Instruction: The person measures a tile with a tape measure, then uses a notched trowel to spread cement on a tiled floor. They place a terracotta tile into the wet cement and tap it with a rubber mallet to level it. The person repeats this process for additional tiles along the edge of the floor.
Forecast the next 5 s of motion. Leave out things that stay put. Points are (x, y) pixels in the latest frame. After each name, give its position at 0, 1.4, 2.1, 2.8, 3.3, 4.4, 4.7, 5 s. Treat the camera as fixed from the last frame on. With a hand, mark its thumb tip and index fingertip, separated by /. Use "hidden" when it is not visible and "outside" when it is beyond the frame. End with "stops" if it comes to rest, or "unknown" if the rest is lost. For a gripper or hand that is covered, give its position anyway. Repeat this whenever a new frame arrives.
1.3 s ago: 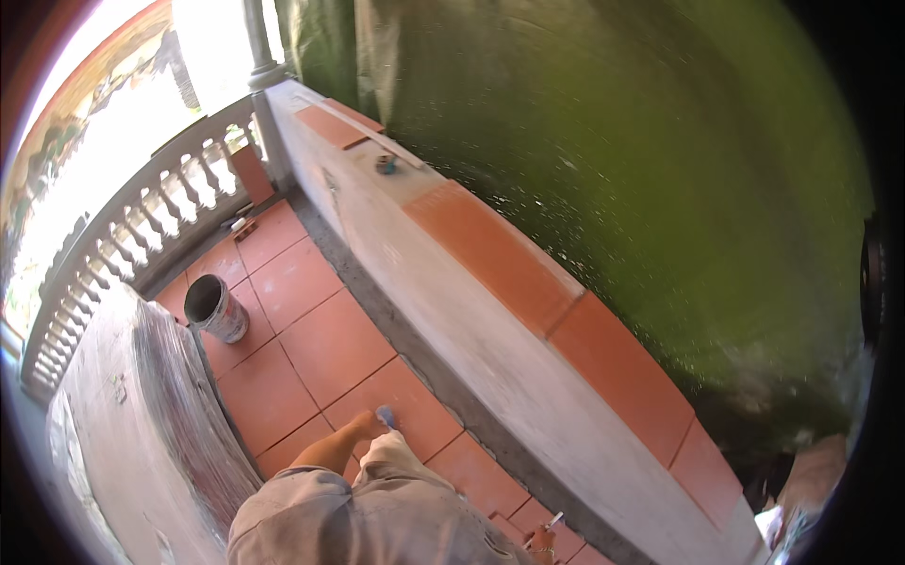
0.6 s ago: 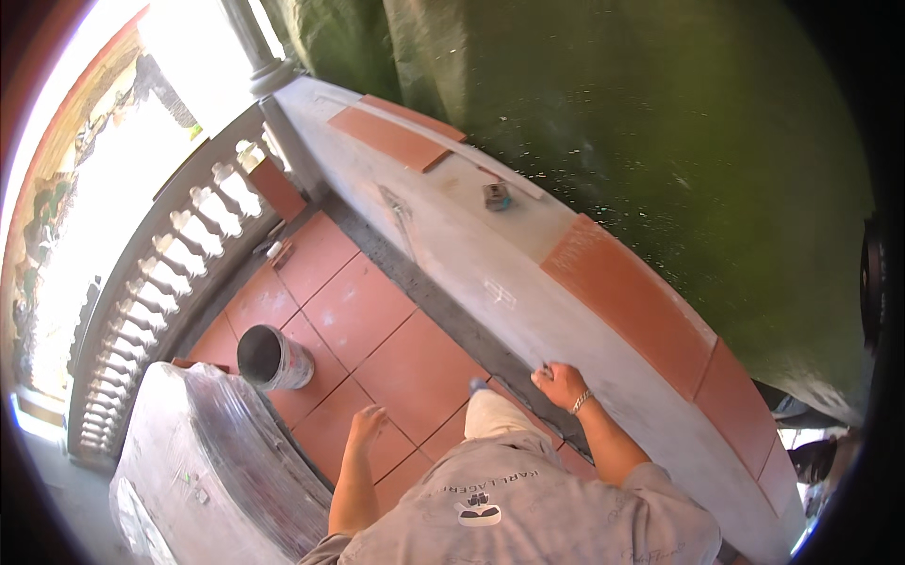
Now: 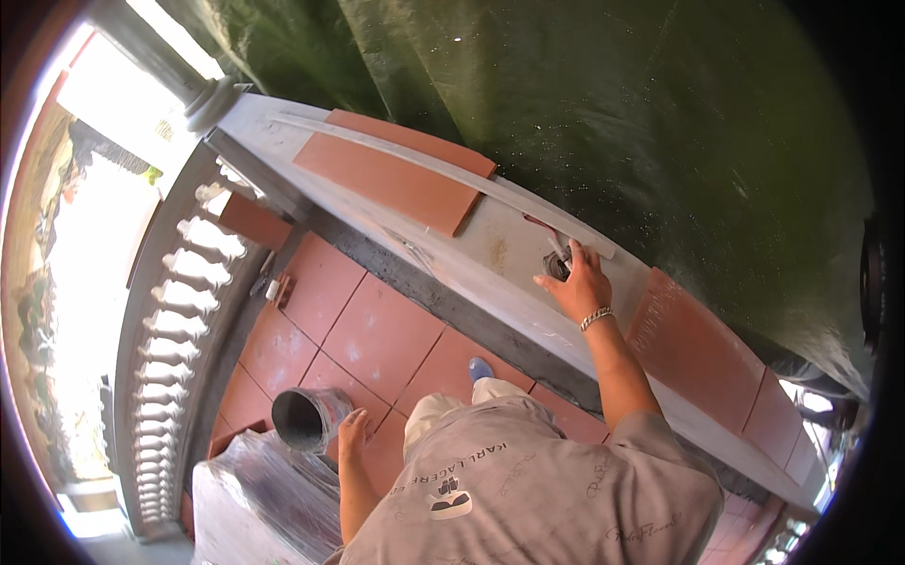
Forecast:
teal tape measure: (557, 264) (430, 260) (385, 240) (394, 250) (433, 244) (550, 319) (603, 347) (583, 363)
white marker pen: (560, 246) (464, 247) (413, 226) (426, 243) (465, 244) hidden hidden (607, 384)
long white trim strip: (452, 171) (267, 140) (224, 132) (248, 124) (270, 103) stops
large terracotta tile: (396, 169) (396, 169) (396, 169) (396, 169) (401, 170) (463, 199) (517, 220) (530, 234)
left hand: (364, 412)/(369, 409) (301, 149)/(307, 139) (221, 156)/(224, 146) (229, 144)/(223, 137) (330, 158)/(325, 144) (368, 141)/(386, 145) (428, 151)/(447, 159) (443, 160)/(458, 169)
right hand: (545, 281)/(578, 240) (425, 266)/(462, 249) (380, 252)/(411, 238) (389, 245)/(429, 249) (432, 235)/(472, 247) (572, 333)/(561, 310) (622, 358)/(611, 340) (599, 379)/(592, 357)

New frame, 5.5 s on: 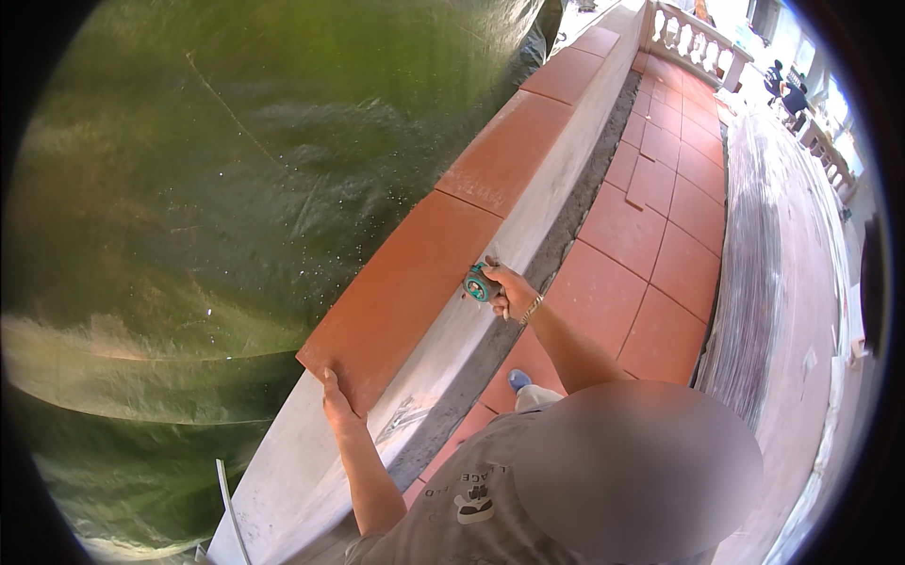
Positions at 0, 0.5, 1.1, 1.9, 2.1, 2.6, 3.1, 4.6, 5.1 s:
teal tape measure: (481, 284) (482, 271) (482, 268) (477, 268) (475, 272) (494, 281) (406, 363) (282, 479) (282, 479)
white marker pen: hidden hidden (502, 245) (502, 246) (500, 247) (514, 257) (414, 328) (315, 443) (315, 443)
large terracotta tile: (402, 297) (404, 298) (405, 298) (406, 301) (405, 301) (412, 297) (374, 358) stops
left hand: (325, 369)/(337, 360) (332, 369)/(338, 362) (333, 369)/(339, 362) (337, 369)/(344, 366) (334, 370)/(341, 367) (331, 371)/(344, 388) (373, 399)/(348, 365) (496, 518)/(497, 518) (530, 505)/(534, 502)
right hand: (484, 268)/(481, 270) (491, 255)/(483, 264) (500, 252)/(486, 260) (502, 253)/(489, 261) (501, 257)/(489, 260) (511, 271)/(502, 273) (413, 353)/(410, 334) (309, 382)/(294, 363) (305, 483)/(291, 478)

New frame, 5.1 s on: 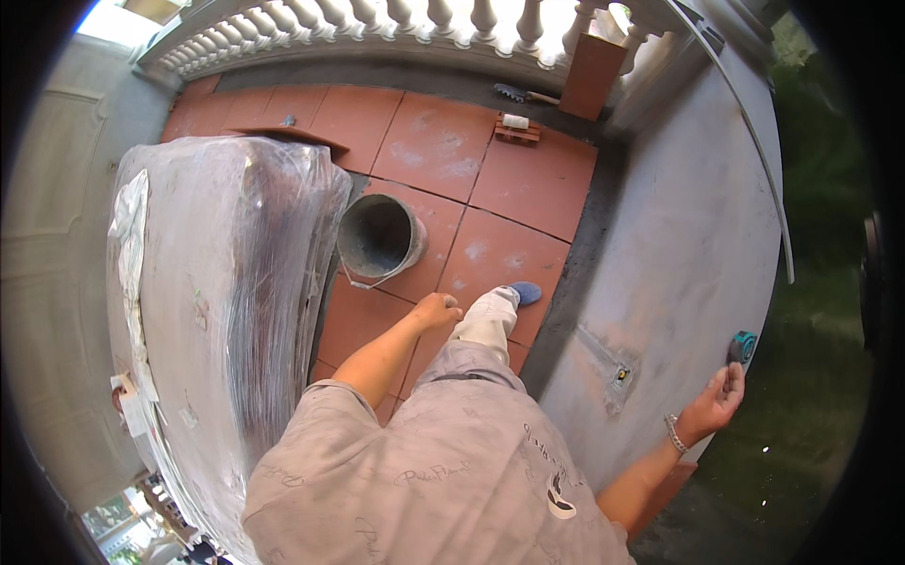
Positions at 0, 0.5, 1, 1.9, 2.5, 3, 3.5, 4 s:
notched trowel with wooden handle: (522, 95) (522, 95) (522, 95) (522, 95) (526, 101) (491, 79) (296, 54) (163, 172)
left hand: (458, 314)/(452, 306) (394, 339)/(386, 333) (421, 262)/(417, 259) (469, 266)/(467, 279) (525, 293)/(526, 303) (465, 204)/(465, 216) (349, 48)/(353, 59) (197, 147)/(200, 152)
right hand: (721, 374)/(734, 367) (642, 347)/(653, 336) (604, 184)/(608, 172) (565, 141)/(568, 142) (553, 112)/(551, 107) (519, 102)/(527, 102) (341, 46)/(346, 58) (319, 58)/(324, 59)

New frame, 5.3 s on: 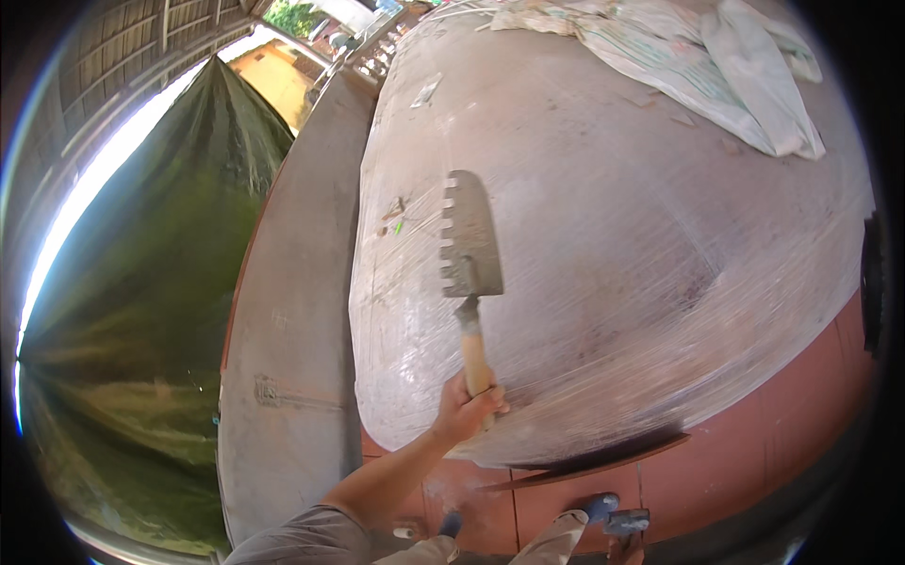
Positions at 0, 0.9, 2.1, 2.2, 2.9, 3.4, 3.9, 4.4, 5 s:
notched trowel with wooden handle: (471, 275) (345, 425) hidden hidden hidden (380, 201) (373, 120) (379, 77) (397, 51)
rubber mallet: (626, 525) (304, 493) hidden hidden hidden (360, 204) (360, 121) (372, 78) (388, 52)
red and white cement bucket: (412, 396) (412, 396) (398, 397) (394, 389) (334, 313) (320, 296) (331, 248) (342, 198) (353, 156)
left hand: (496, 387)/(492, 385) (328, 517)/(351, 504) (384, 390)/(391, 396) (377, 390)/(384, 396) (324, 308)/(329, 319) (299, 288)/(307, 294) (307, 248)/(309, 253) (315, 205)/(321, 201) (330, 158)/(338, 157)
right hand: (615, 535)/(621, 528) (327, 508)/(329, 491) (377, 465)/(398, 472) (371, 452)/(390, 458) (369, 395)/(387, 399) (372, 221)/(385, 217) (365, 129)/(375, 126) (375, 86)/(378, 84) (386, 59)/(392, 58)

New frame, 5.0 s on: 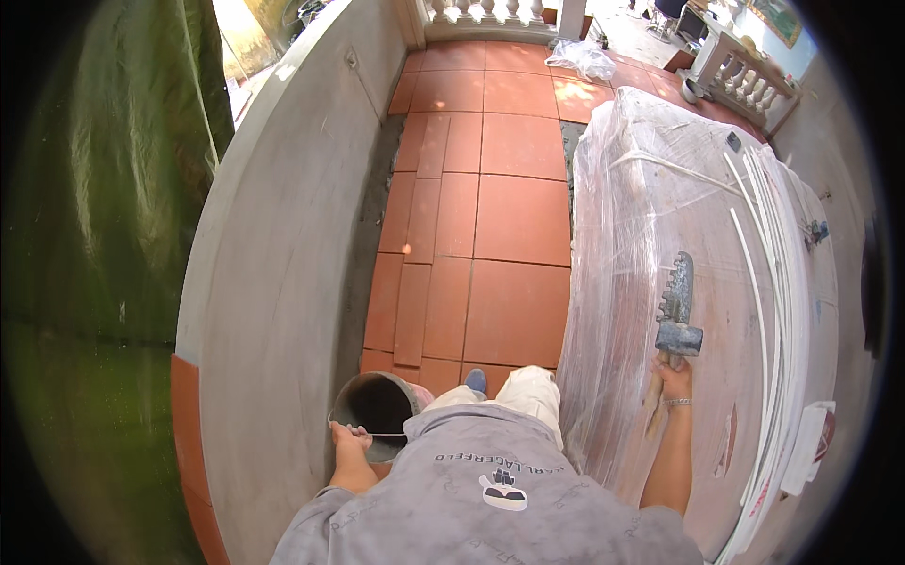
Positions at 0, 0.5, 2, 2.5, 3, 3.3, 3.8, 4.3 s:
notched trowel with wooden handle: (674, 308) (651, 149) (479, 28) (468, 45) (428, 63) (418, 87) (408, 111) (402, 126)
rubber mallet: (677, 342) (665, 174) (497, 30) (490, 38) (448, 52) (426, 84) (415, 96) (437, 88)
red and white cement bucket: (379, 414) (402, 302) (475, 193) stops
left hand: (328, 423)/(349, 424) (362, 304)/(379, 307) (482, 99)/(486, 109) (490, 61)/(491, 66) (484, 45)/(489, 53) (447, 91)/(449, 97) (414, 104)/(413, 107) (417, 111)/(412, 116)
right hand: (655, 360)/(661, 352) (649, 185)/(652, 181) (506, 29)/(507, 29) (491, 31)/(488, 34) (449, 44)/(446, 47) (434, 78)/(432, 81) (424, 95)/(416, 99) (440, 89)/(438, 86)

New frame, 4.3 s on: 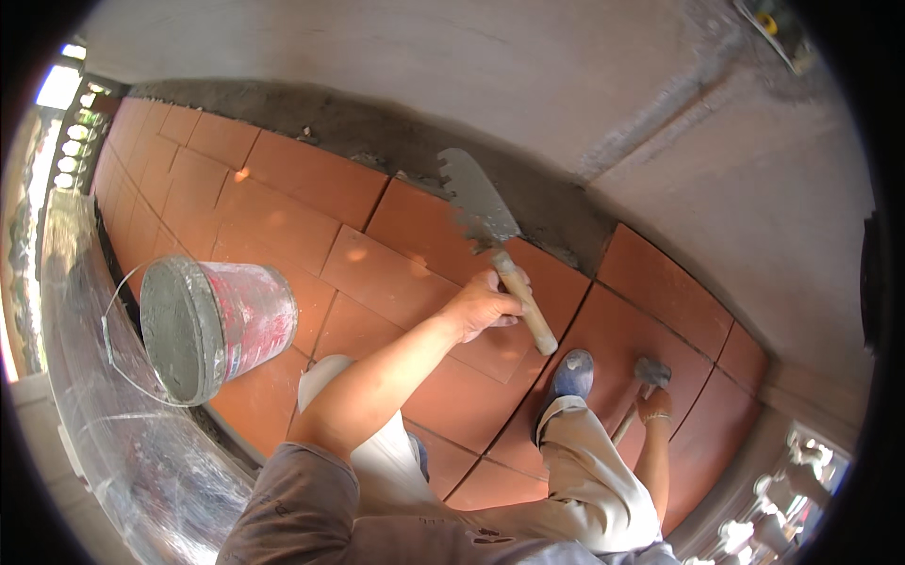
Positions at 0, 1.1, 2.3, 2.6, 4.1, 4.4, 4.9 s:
notched trowel with wooden handle: (492, 233) (434, 170) (604, 258) (620, 270) (482, 194) (465, 179) (499, 186)
left hand: (527, 307)/(526, 283) (416, 307)/(372, 256) stops
right hand: (637, 390)/(651, 390) (477, 168)/(482, 162) (656, 268)/(646, 250) (670, 279)/(659, 258) (502, 223)/(519, 224) (483, 201)/(501, 205) (514, 206)/(532, 212)

